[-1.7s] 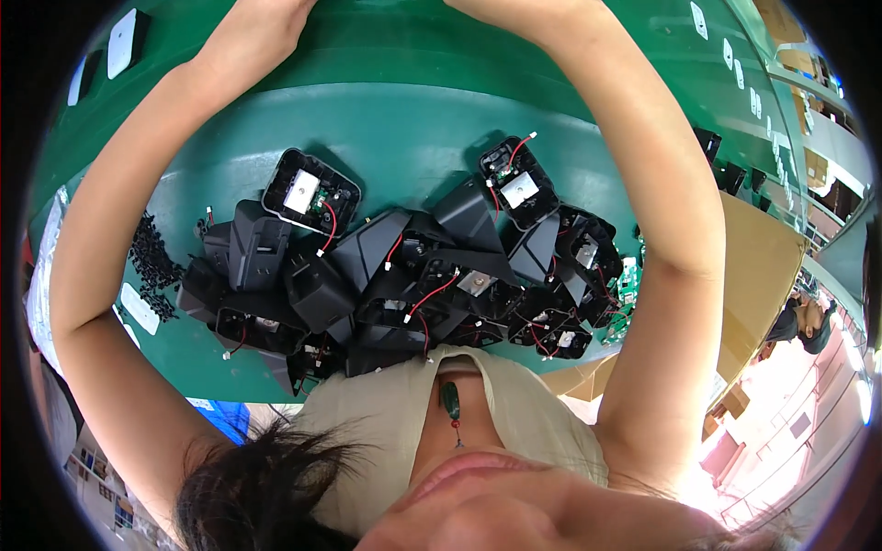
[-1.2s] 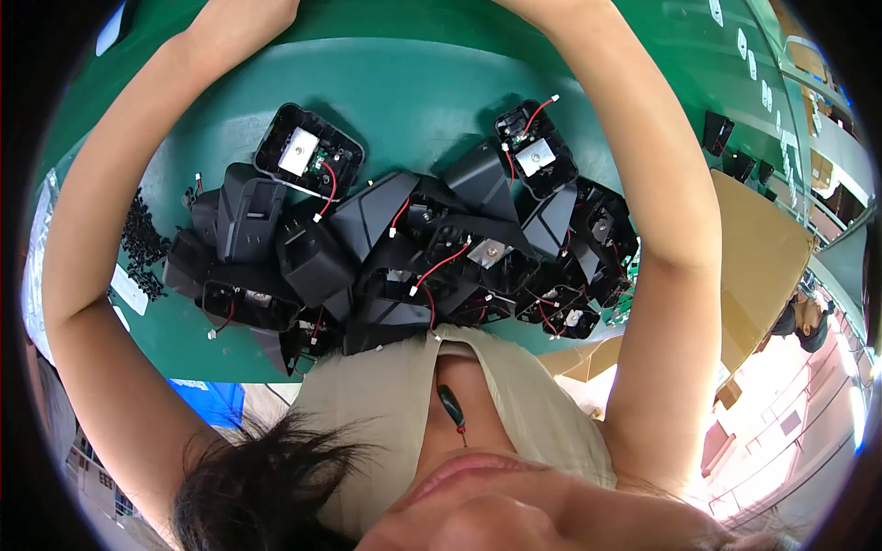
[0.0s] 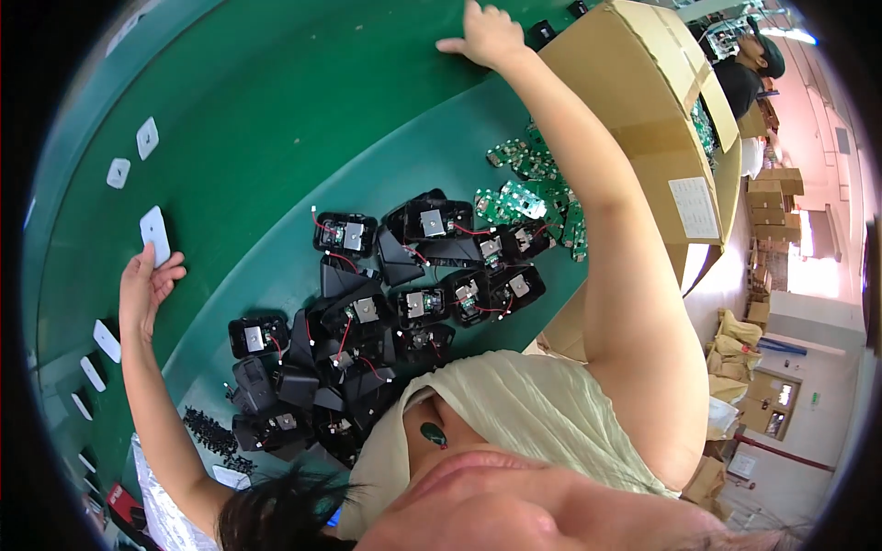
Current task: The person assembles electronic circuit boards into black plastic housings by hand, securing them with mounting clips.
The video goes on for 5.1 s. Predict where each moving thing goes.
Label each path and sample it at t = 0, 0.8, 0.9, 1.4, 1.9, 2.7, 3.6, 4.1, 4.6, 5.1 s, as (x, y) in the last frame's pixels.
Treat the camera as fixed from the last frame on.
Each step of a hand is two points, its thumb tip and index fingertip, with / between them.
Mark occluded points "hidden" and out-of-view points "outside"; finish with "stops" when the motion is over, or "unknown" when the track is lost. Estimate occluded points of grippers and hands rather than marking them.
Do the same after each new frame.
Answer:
black housing with white cover: (156, 236) (164, 308) stops
black plastic housing: hidden (413, 357) (425, 378) (433, 384) (422, 385) (418, 390) (433, 382) (437, 389) (439, 387) (430, 387)
green circuit board: hidden hidden hidden hidden hidden (453, 383) (460, 368) (453, 379) (472, 387) (466, 380)
left hand: (147, 241)/(162, 252) (395, 363)/(376, 304) (404, 379)/(387, 326) (426, 389)/(413, 360) (424, 384)/(410, 356) (433, 381)/(416, 363) (456, 380)/(444, 365) (457, 389)/(439, 365) (472, 386)/(459, 366) (466, 382)/(449, 365)
right hand: (435, 47)/(462, 14) (439, 369)/(438, 335) (449, 359)/(460, 342) (489, 206)/(493, 189) (488, 118)/(488, 108) (493, 392)/(485, 371) (484, 375)/(487, 393) (490, 391)/(484, 397) (482, 380)/(482, 379) (471, 366)/(464, 361)

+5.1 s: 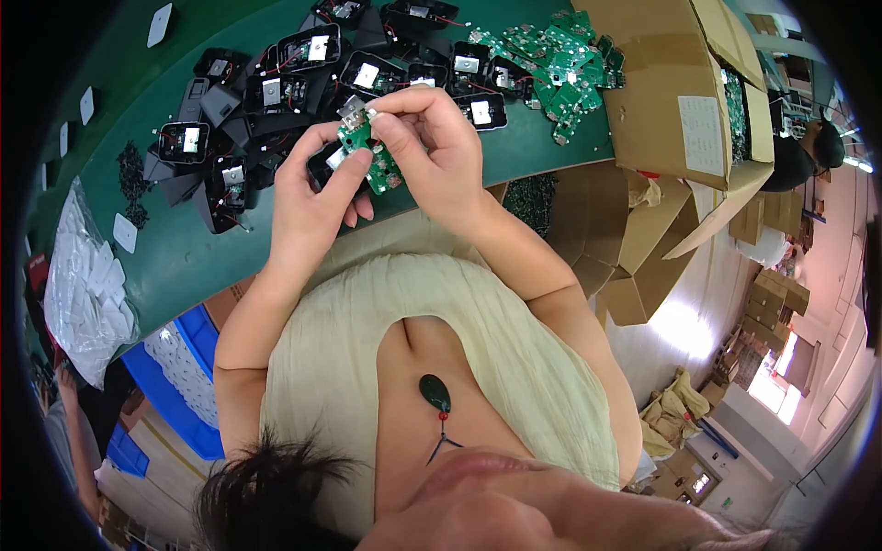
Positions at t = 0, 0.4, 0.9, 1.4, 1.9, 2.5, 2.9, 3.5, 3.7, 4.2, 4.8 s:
black plastic housing: (335, 165) (304, 151) (308, 157) (312, 160) (317, 162) (307, 156) (322, 163) (305, 129) (300, 131) (311, 129) (329, 128)
green circuit board: (369, 146) (341, 133) (340, 125) (340, 125) (342, 124) (337, 133) (355, 142) (321, 169) (325, 144) (322, 125) (331, 127)
left hand: (368, 149)/(363, 134) (337, 131)/(327, 110) (335, 134)/(326, 102) (334, 135)/(330, 103) (339, 136)/(332, 104) (338, 140)/(327, 121) (312, 140)/(335, 113) (308, 140)/(306, 105) (303, 141)/(292, 103) (286, 150)/(293, 104) (322, 128)/(317, 104)
right hand: (380, 121)/(376, 112) (384, 120)/(385, 111) (382, 128)/(375, 122) (380, 135)/(372, 127) (376, 146)/(367, 131) (371, 150)/(353, 127) (368, 194)/(328, 91) (347, 171)/(333, 163) (345, 149)/(340, 140) (342, 143)/(334, 127) (360, 139)/(342, 126)

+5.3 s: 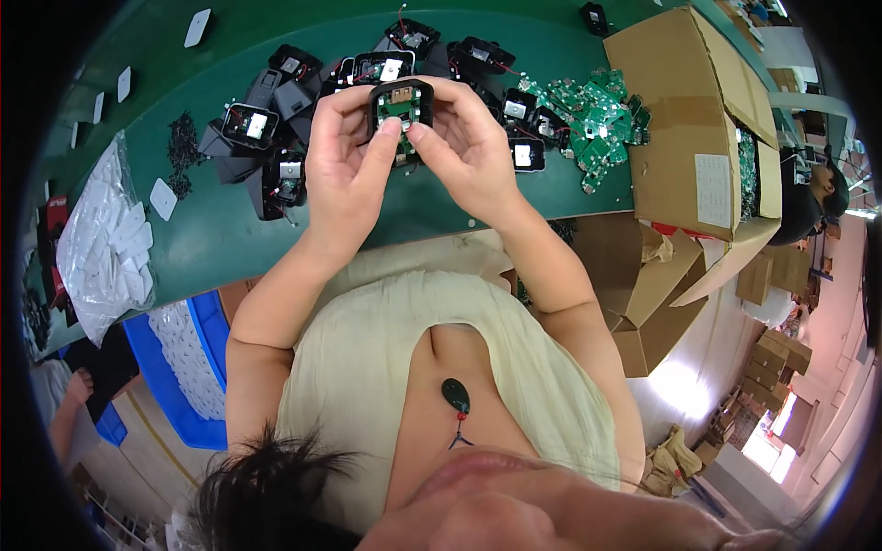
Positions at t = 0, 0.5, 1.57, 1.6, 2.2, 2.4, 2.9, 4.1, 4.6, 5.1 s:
black plastic housing: (401, 121) outside outside outside hidden hidden hidden outside stops
green circuit board: (401, 121) outside hidden hidden hidden hidden hidden hidden hidden hidden
black plastic housing: (594, 18) (594, 18) (594, 18) (594, 18) (594, 18) (594, 18) hidden (427, 108) (422, 165) (405, 154)
left hand: (394, 119)/(379, 87) outside/(523, 4) outside outside outside outside outside (420, 105)/(441, 78) (411, 181)/(426, 155) (414, 149)/(420, 148)
right hand: (409, 133)/(411, 79) (550, 2)/outside outside outside outside outside outside (439, 146)/(453, 101) (541, 104)/(549, 94) (552, 90)/(549, 66)

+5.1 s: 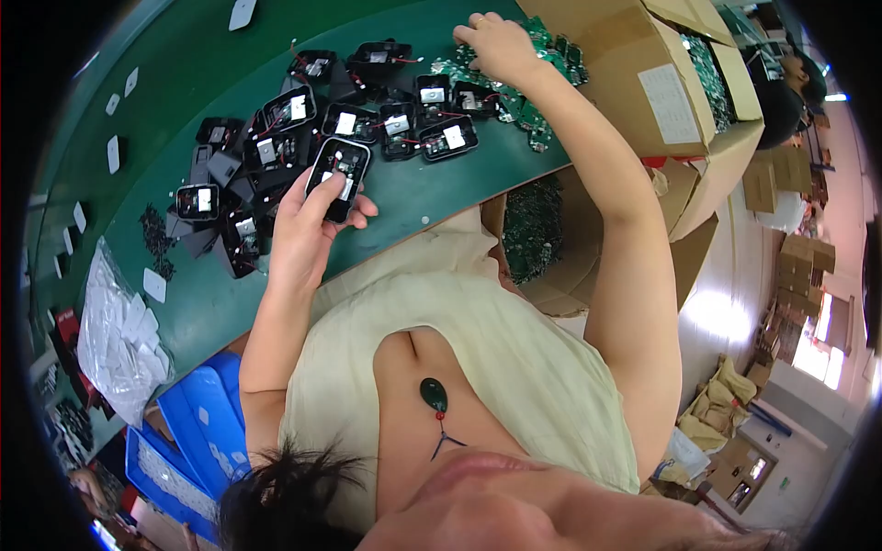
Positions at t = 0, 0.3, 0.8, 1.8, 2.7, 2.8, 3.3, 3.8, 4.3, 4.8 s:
black plastic housing: (338, 178) (347, 179) (389, 193) (371, 201) (373, 203) (370, 199) (343, 190) (350, 192) (359, 195) (361, 196)
green circuit board: (466, 58) (475, 57) (407, 150) (387, 175) (393, 183) (397, 185) (372, 172) (371, 164) stops
left hand: (339, 171)/(349, 167) (345, 168)/(353, 166) (386, 184)/(386, 167) (378, 181)/(381, 167) (400, 190)/(392, 171) (398, 186)/(387, 161) (367, 174)/(358, 149) (371, 175)/(362, 146) (372, 184)/(361, 145) (374, 186)/(362, 147)
right hand: (479, 60)/(467, 37) (472, 60)/(478, 54) (425, 159)/(421, 155) (422, 174)/(419, 167) (403, 172)/(402, 161) (409, 165)/(408, 157) (414, 168)/(404, 159) (408, 179)/(395, 162) stops

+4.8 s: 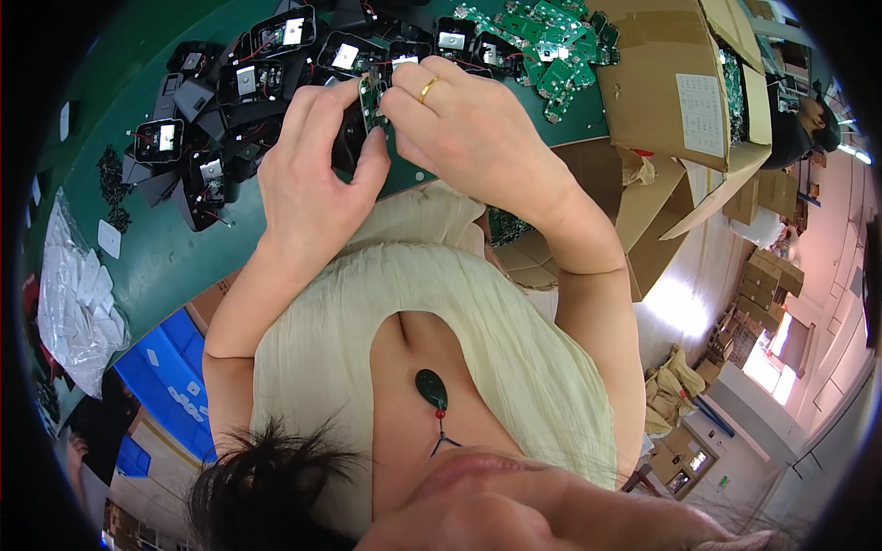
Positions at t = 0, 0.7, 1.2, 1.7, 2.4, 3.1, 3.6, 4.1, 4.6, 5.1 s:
black plastic housing: (349, 141) (341, 150) (340, 144) (326, 123) (324, 115) (323, 113) (337, 103) (339, 114) (335, 118) (330, 131)
green circuit board: (373, 106) (360, 115) (357, 153) (347, 155) (356, 106) (341, 114) (343, 103) (349, 116) (344, 120) (335, 129)
left hand: (373, 133)/(369, 84) (362, 141)/(356, 100) (322, 122)/(351, 100) (336, 130)/(339, 94) (292, 114)/(325, 82) (312, 120)/(319, 80) (311, 118)/(316, 85) (329, 133)/(315, 97) (330, 136)/(312, 99) (329, 136)/(306, 100)
right hand: (406, 126)/(401, 107) (407, 141)/(391, 120) (381, 198)/(344, 112) (369, 193)/(357, 151) (374, 113)/(376, 102) (356, 121)/(346, 113) (365, 110)/(356, 98) (374, 130)/(359, 114) (373, 139)/(358, 112) (372, 144)/(351, 127)

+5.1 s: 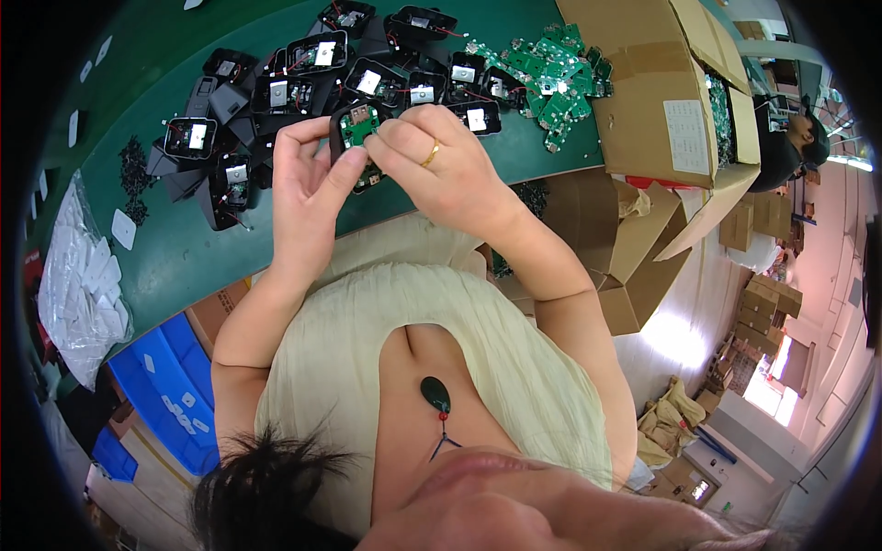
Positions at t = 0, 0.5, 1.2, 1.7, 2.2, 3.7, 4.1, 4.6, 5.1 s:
black plastic housing: (357, 145) (367, 132) outside outside outside hidden outside outside outside
green circuit board: (361, 143) (365, 133) outside outside outside hidden hidden hidden hidden
left hand: (356, 149)/(336, 115) (358, 133)/(348, 91) outside outside outside outside outside outside outside
right hand: (392, 161)/(377, 142) (378, 143)/(379, 83) outside outside outside outside outside outside (426, 12)/outside

